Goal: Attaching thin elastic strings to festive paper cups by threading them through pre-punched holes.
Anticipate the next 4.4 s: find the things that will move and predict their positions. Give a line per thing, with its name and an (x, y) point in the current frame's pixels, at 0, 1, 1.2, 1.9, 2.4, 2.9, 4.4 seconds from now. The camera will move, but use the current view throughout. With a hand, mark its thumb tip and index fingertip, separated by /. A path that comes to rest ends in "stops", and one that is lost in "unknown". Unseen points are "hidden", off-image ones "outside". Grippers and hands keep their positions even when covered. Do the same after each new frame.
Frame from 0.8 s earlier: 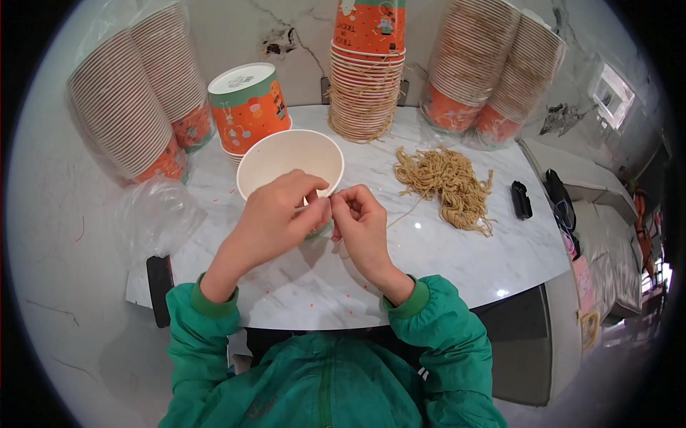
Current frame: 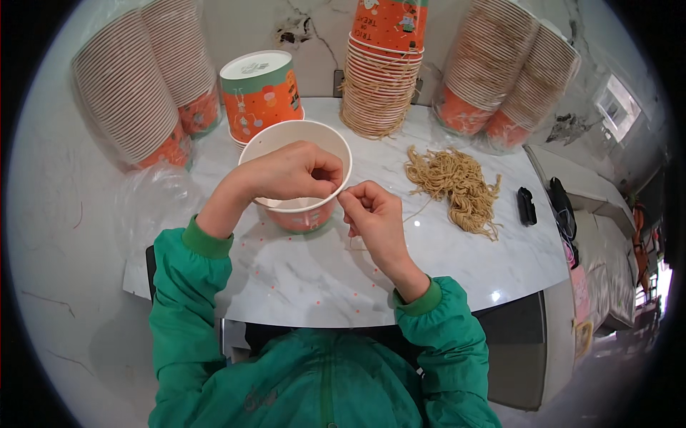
orange festive paper cup with white interior: (297, 177) (271, 182) stops
thin tan elastic string: (345, 205) (314, 231) (310, 230) (301, 240) (296, 239) (287, 241) (271, 241)
left hand: (327, 192)/(326, 190) (302, 247)/(302, 243) (302, 230)/(304, 222) (297, 244)/(292, 241) (281, 238)/(278, 242) (284, 245)/(283, 246) (269, 249)/(261, 240)
right hand: (341, 192)/(339, 202) (319, 233)/(313, 234) (315, 235)/(311, 237) (308, 253)/(312, 249) (321, 252)/(317, 239) (300, 252)/(290, 241) (285, 245)/(268, 236)

